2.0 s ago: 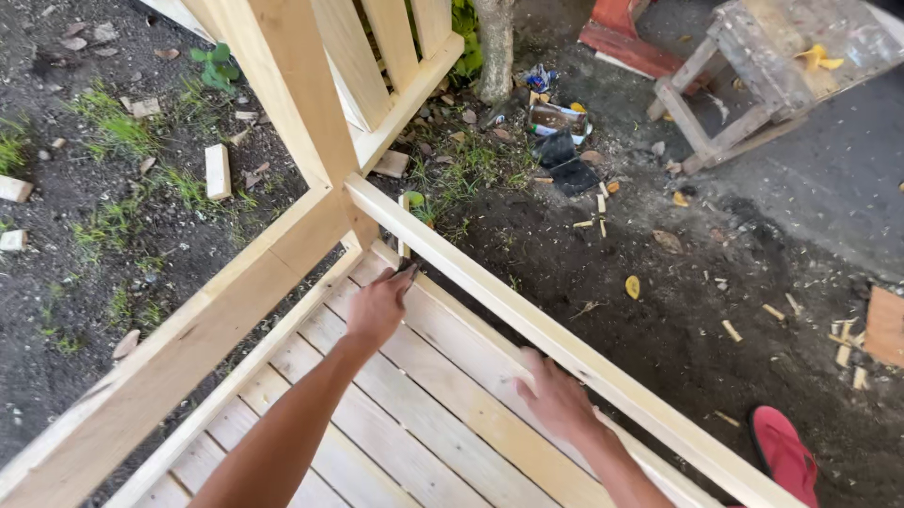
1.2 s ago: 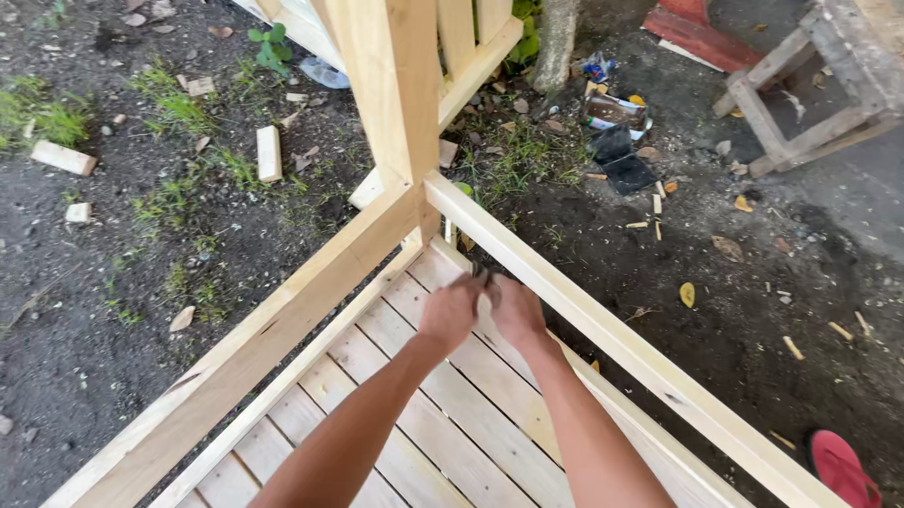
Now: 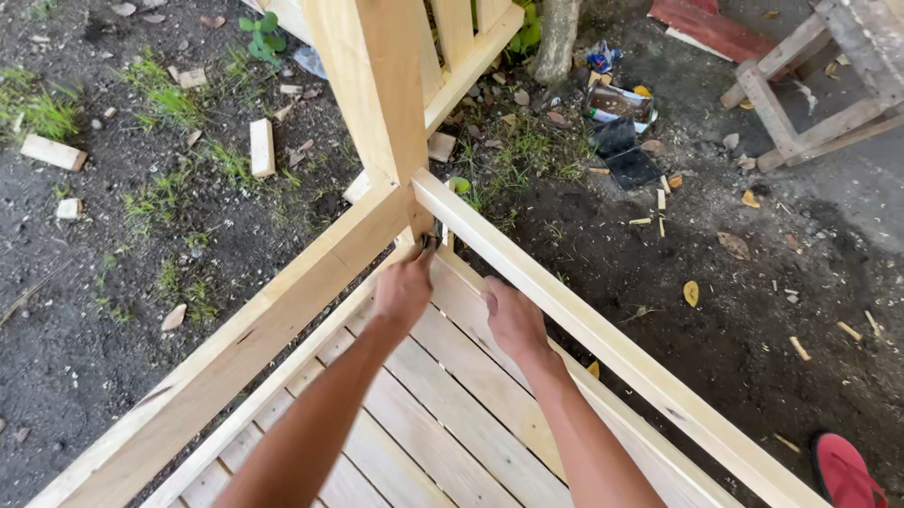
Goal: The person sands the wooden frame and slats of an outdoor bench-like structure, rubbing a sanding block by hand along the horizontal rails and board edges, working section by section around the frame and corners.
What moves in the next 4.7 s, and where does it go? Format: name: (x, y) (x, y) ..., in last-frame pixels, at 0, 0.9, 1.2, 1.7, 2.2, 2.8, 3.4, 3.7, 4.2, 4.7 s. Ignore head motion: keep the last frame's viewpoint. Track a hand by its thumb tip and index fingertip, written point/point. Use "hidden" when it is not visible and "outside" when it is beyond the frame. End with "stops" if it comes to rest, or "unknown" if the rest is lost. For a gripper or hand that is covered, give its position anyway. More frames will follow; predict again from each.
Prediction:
dark folded sandpaper: (427, 243) (434, 232) (441, 258) (436, 239) (432, 230) (432, 237) (431, 235) hidden hidden hidden
left hand: (417, 262)/(431, 235) (432, 258)/(431, 251) (442, 292)/(454, 259) (442, 260)/(445, 247) (431, 254)/(433, 247) (433, 262)/(436, 241) (431, 253)/(434, 246) (433, 243)/(426, 254) (435, 269)/(432, 259) (442, 265)/(440, 259)
right hand: (486, 294)/(487, 285) (486, 294)/(487, 282) (486, 295)/(487, 282) (485, 296)/(486, 289) (483, 295)/(485, 282) (485, 297)/(487, 280) (485, 300)/(485, 289) (483, 302)/(486, 276) (484, 309)/(485, 279) (484, 312)/(487, 282)

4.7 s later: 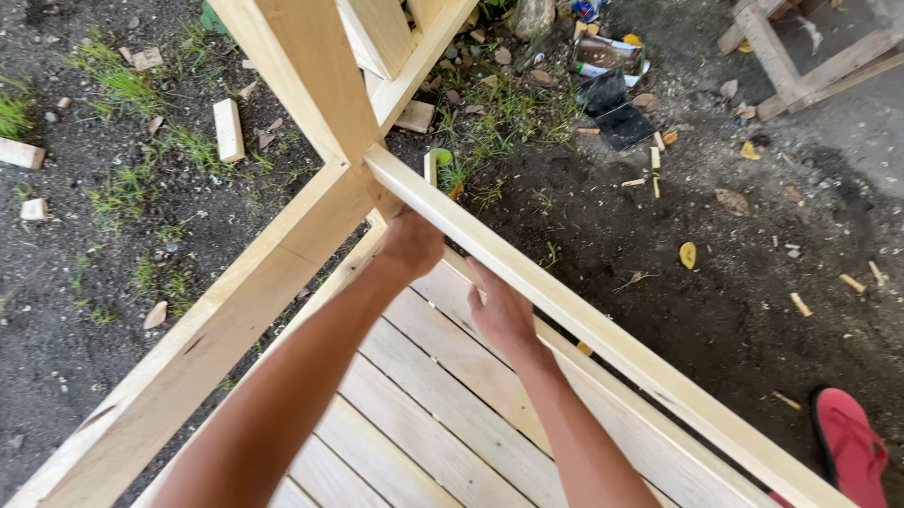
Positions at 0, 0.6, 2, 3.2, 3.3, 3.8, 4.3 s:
dark folded sandpaper: hidden hidden (464, 248) (458, 252) (457, 248) (439, 235) (428, 241)
left hand: (427, 244)/(424, 238) (423, 243)/(433, 216) (447, 268)/(454, 242) (476, 282)/(453, 247) (466, 280)/(450, 255) (430, 244)/(435, 255) (426, 249)/(437, 280)
right hand: (471, 290)/(473, 259) (471, 293)/(472, 258) (479, 256)/(482, 251) (457, 248)/(457, 242) (451, 258)/(460, 244) (463, 220)/(470, 214) (442, 210)/(444, 209)

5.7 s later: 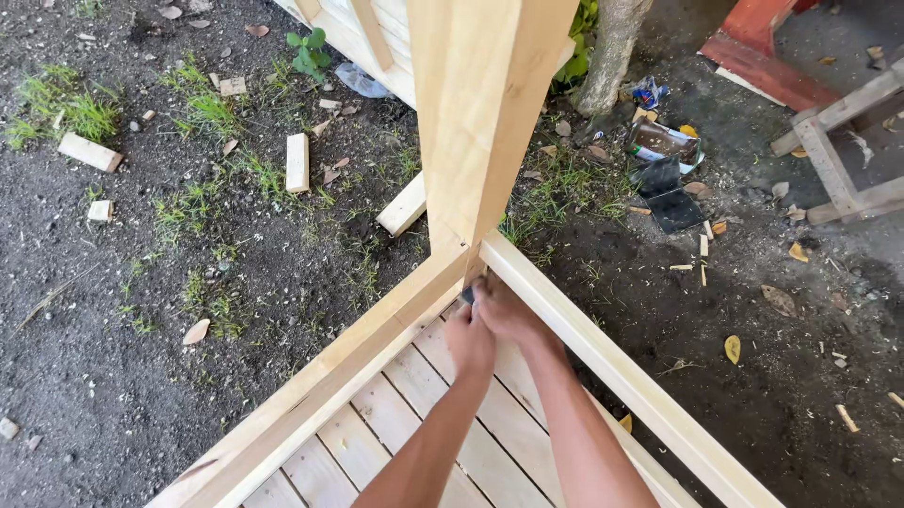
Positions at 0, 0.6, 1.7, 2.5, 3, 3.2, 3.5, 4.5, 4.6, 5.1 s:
dark folded sandpaper: (469, 294) (476, 285) (449, 324) (464, 294) (462, 286) (465, 287) (471, 291) (478, 296) (479, 307) (490, 301)
left hand: (482, 295)/(492, 320) (488, 288)/(490, 303) (456, 331)/(467, 355) (466, 297)/(482, 324) (475, 286)/(481, 307) (470, 306)/(478, 327) (477, 303)/(481, 322) (486, 301)/(486, 321) (481, 326)/(480, 344) (497, 306)/(497, 328)
right hand: (481, 281)/(490, 277) (485, 282)/(484, 292) (460, 303)/(474, 276) (467, 297)/(477, 284) (468, 285)/(470, 293) (462, 287)/(472, 276) (483, 285)/(493, 280) (494, 302)/(492, 309) (494, 308)/(500, 299) (503, 309)/(501, 303)

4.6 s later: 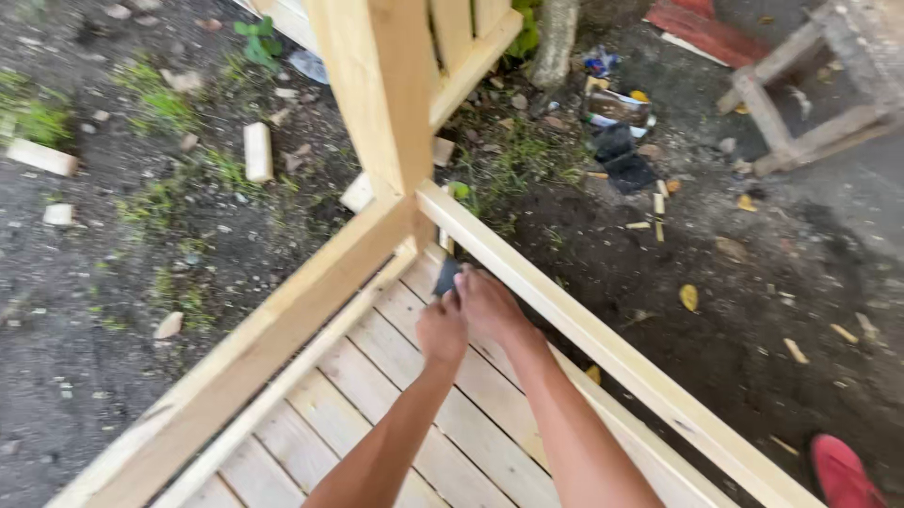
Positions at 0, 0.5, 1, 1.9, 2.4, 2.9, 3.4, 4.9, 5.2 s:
dark folded sandpaper: (446, 277) (456, 269) (556, 392) outside (580, 501) (600, 461) hidden hidden (428, 289)
left hand: (450, 294)/(451, 313) (464, 274)/(467, 296) (524, 403)/(514, 418) (515, 358)/(530, 326) (528, 368)/(517, 367) (580, 473)/(581, 449) (504, 302)/(499, 280) (493, 327)/(493, 319) (481, 307)/(481, 298)
right hand: (460, 275)/(468, 268) (467, 273)/(467, 270) (542, 366)/(554, 346) outside (564, 480)/(574, 489) (596, 451)/(591, 442) (609, 427)/(639, 412) (500, 346)/(519, 334) (499, 342)/(511, 331)

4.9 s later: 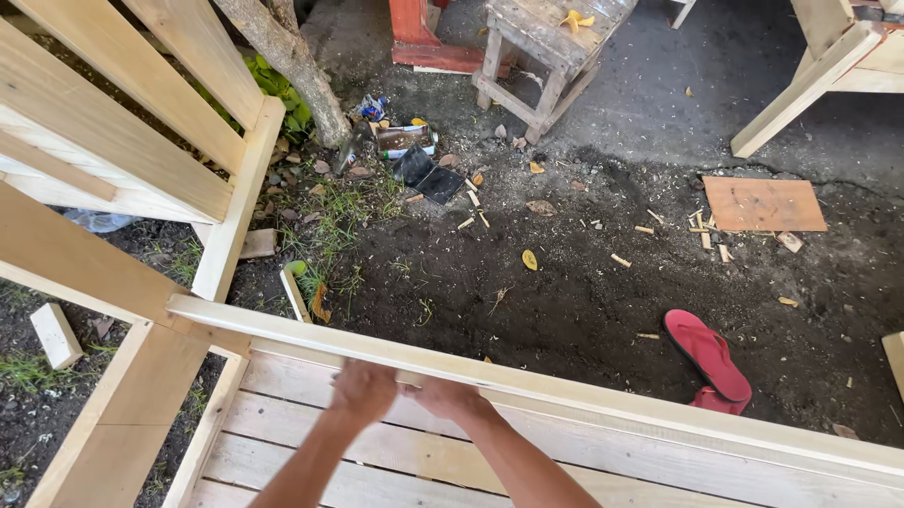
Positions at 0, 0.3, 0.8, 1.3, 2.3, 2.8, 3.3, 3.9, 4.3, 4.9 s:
dark folded sandpaper: hidden (303, 379) (310, 379) hidden hidden hidden hidden hidden (392, 374) (389, 377)
left hand: (383, 379)/(382, 370) (363, 367)/(361, 358) (367, 366)/(365, 365) (382, 368)/(380, 364) (375, 353)/(370, 344) (372, 362)/(373, 356) (376, 392)/(375, 380) (383, 386)/(386, 371) (373, 395)/(383, 379) (394, 382)/(386, 351)
right hand: (398, 391)/(415, 370) (393, 389)/(405, 371) (388, 393)/(403, 378) (391, 391)/(413, 364) (389, 388)/(397, 347) (389, 394)/(401, 356) (388, 395)/(399, 357) (388, 393)/(411, 336) (401, 381)/(399, 375) (399, 377)/(391, 341)

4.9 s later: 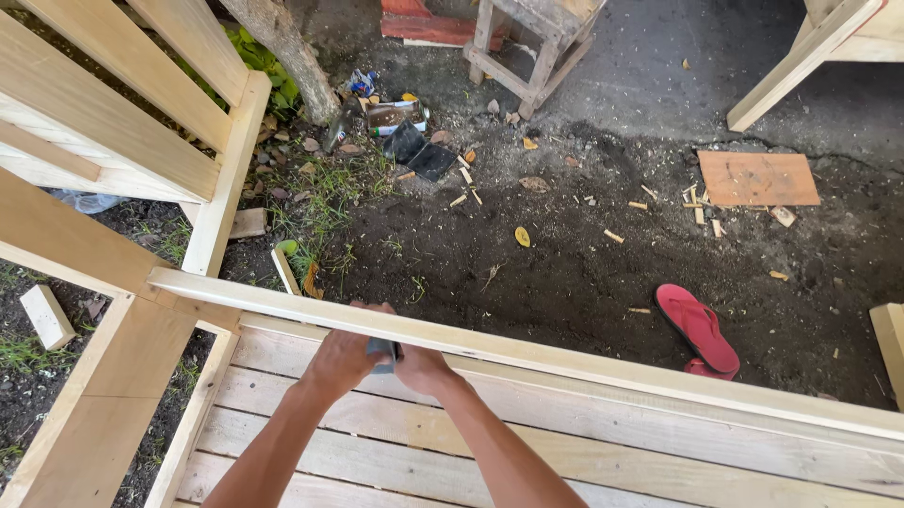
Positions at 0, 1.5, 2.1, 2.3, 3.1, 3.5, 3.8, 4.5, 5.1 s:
dark folded sandpaper: (381, 353) hidden hidden (335, 330) hidden hidden hidden hidden hidden
left hand: (386, 357)/(378, 327) (361, 334)/(348, 322) (367, 346)/(364, 342) (353, 334)/(351, 329) (366, 340)/(378, 329) (357, 321)/(348, 317) (326, 317)/(317, 309) (293, 326)/(293, 305) (304, 319)/(309, 306)
right hand: (392, 353)/(383, 318) (381, 364)/(391, 338) (384, 366)/(384, 338) (392, 355)/(401, 349) (393, 350)/(389, 344) (390, 352)/(407, 350) (391, 356)/(411, 359) (383, 353)/(403, 348) (384, 354)/(403, 349)

